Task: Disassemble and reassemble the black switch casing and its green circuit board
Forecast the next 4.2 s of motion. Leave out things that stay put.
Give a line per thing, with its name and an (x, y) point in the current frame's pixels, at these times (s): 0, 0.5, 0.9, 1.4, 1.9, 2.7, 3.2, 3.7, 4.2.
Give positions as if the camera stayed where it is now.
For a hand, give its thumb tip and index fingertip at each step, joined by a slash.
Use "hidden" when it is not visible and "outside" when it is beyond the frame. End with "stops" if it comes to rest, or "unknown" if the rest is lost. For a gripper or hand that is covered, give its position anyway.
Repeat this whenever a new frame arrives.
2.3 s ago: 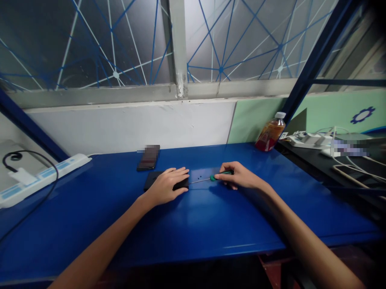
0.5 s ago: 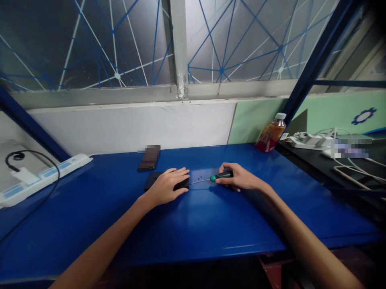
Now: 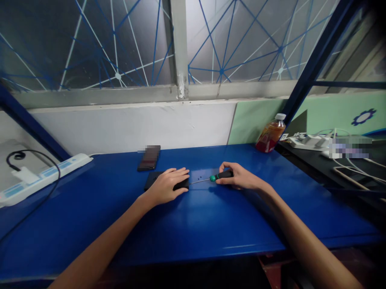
black switch casing: (168, 181) (168, 181) (166, 181) (166, 181) (166, 180) (166, 181) (165, 180) (168, 178) (170, 190)
green and black screwdriver: (213, 178) (213, 178) (210, 178) (211, 179) (211, 177) (211, 177) (220, 172) stops
left hand: (187, 189)/(193, 176) (187, 189)/(192, 175) (186, 186)/(190, 173) (186, 187)/(190, 174) (186, 187)/(190, 174) (186, 187)/(191, 174) (184, 186)/(188, 177) (182, 184)/(185, 176) (180, 176)/(179, 172)
right hand: (217, 182)/(220, 177) (216, 181)/(220, 176) (213, 178)/(218, 179) (212, 177)/(218, 179) (212, 178)/(218, 178) (212, 175)/(218, 180) (220, 163)/(229, 172) stops

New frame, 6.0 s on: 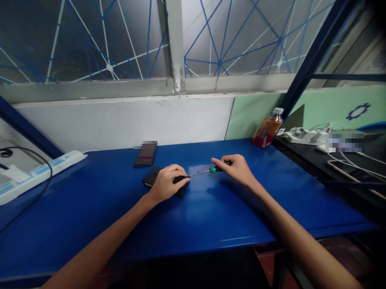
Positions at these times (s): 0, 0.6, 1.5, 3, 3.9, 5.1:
left hand: (189, 178)/(189, 178) (188, 178)/(189, 180) (188, 177)/(190, 178) (183, 173)/(189, 172) (182, 172)/(186, 170) (183, 169)/(186, 163)
right hand: (213, 159)/(221, 172) (213, 159)/(220, 171) (212, 165)/(221, 171) (213, 161)/(220, 173) (213, 177)/(214, 172) (214, 168)/(221, 173)

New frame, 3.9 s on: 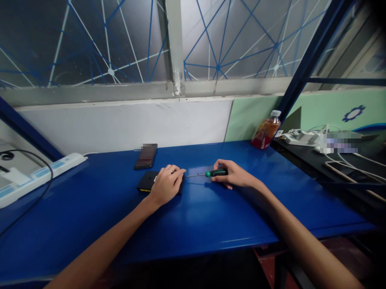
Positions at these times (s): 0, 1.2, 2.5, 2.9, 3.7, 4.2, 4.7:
left hand: (182, 174)/(186, 172) (183, 170)/(186, 165) (177, 174)/(186, 168) (178, 172)/(184, 170) (162, 165)/(165, 163) (163, 166)/(167, 164) (164, 167)/(167, 165)
right hand: (212, 179)/(213, 174) (213, 169)/(221, 175) (213, 168)/(219, 173) (213, 168)/(223, 177) (213, 178)/(216, 169) stops

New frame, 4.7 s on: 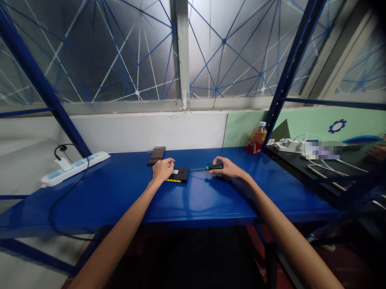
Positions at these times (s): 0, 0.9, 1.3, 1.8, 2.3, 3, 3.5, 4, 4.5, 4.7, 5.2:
left hand: (172, 163)/(174, 162) (171, 167)/(174, 168) (172, 167)/(174, 168) (174, 167)/(176, 170) (182, 166)/(186, 164) (193, 174)/(191, 172) (192, 172)/(190, 171) (191, 171)/(190, 171) (191, 171)/(192, 172) (191, 173)/(192, 170) (186, 181)/(191, 169)
right hand: (209, 171)/(213, 166) (210, 169)/(216, 170) (210, 167)/(220, 174) (210, 167)/(214, 171) (215, 163)/(219, 166) (210, 165)/(212, 168) (210, 164)/(212, 167) (210, 164)/(213, 167) (211, 165)/(213, 167) (211, 164)/(213, 167) (209, 170)/(214, 173)

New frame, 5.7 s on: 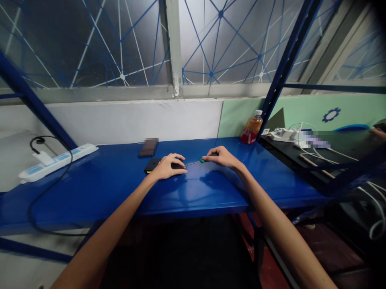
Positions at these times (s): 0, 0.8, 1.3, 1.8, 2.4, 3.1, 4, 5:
left hand: (186, 171)/(186, 169) (186, 166)/(185, 166) (184, 165)/(186, 166) (185, 164)/(185, 165) (184, 164)/(185, 166) (184, 164)/(186, 165) (184, 174)/(188, 161) (185, 171)/(184, 169)

